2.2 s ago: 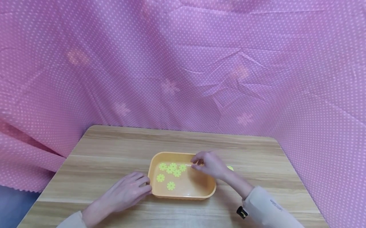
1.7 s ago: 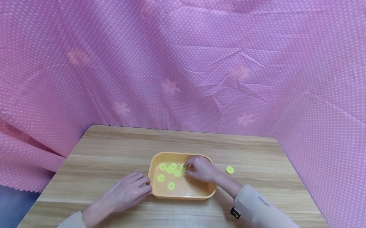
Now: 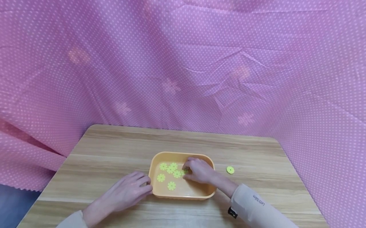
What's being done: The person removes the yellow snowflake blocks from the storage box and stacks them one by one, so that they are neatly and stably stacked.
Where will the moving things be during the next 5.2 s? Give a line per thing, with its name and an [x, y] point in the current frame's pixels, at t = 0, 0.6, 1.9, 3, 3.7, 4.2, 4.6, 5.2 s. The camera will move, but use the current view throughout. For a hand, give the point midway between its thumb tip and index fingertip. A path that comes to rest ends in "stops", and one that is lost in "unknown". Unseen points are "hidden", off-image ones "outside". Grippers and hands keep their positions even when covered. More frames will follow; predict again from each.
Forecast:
yellow snowflake block: [186, 171] [185, 172] [217, 164] [231, 168] [230, 168] [229, 168] hidden hidden
right hand: [181, 174] [181, 173] [214, 166] [228, 168] [226, 169] [226, 168] [219, 160] [198, 161]

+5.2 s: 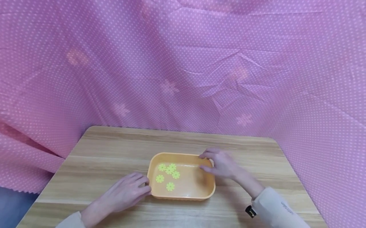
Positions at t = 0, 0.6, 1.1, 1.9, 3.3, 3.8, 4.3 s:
yellow snowflake block: [176, 175] [176, 175] [175, 175] [176, 175] [195, 168] [213, 165] [226, 166]
right hand: [197, 163] [179, 172] [175, 177] [174, 178] [193, 170] [211, 167] [223, 167]

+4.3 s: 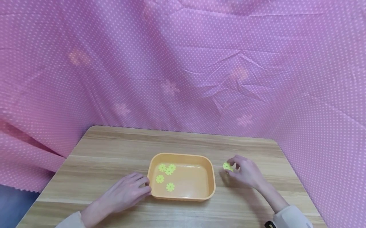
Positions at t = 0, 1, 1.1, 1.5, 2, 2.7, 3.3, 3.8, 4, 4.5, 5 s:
yellow snowflake block: [170, 187] [170, 187] [170, 187] [170, 187] [170, 187] [170, 187] [169, 187] [170, 187] [170, 188] [171, 185] [177, 177]
right hand: [224, 168] [226, 171] [226, 171] [227, 170] [211, 165] [178, 179] [169, 186] [168, 188] [168, 189] [170, 187] [175, 178]

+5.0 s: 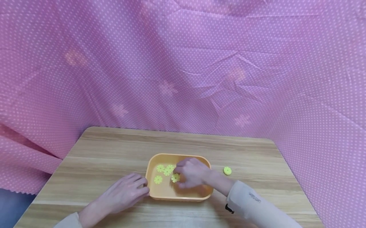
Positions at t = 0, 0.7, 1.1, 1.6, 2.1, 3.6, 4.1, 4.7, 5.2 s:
yellow snowflake block: [176, 178] [195, 169] [215, 166] [228, 167] [228, 169] hidden hidden [227, 169] [227, 169]
right hand: [174, 179] [194, 170] [213, 167] [225, 169] [226, 170] [202, 164] [182, 166] [168, 166] [165, 171]

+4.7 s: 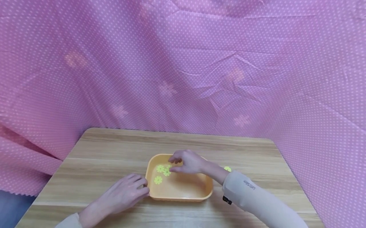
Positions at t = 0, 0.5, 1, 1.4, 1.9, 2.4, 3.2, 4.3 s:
yellow snowflake block: [167, 172] [167, 172] [167, 172] [166, 170] [167, 170] [169, 170] [173, 178] [197, 166]
right hand: [168, 166] [165, 171] [163, 173] [163, 172] [164, 172] [167, 174] [168, 178] [192, 168]

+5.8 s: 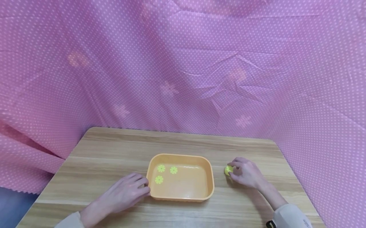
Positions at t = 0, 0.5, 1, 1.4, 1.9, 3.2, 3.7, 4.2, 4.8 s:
right hand: [226, 169] [225, 170] [226, 171] [225, 168] [217, 160] [178, 170] [172, 175] [171, 176] [172, 179]

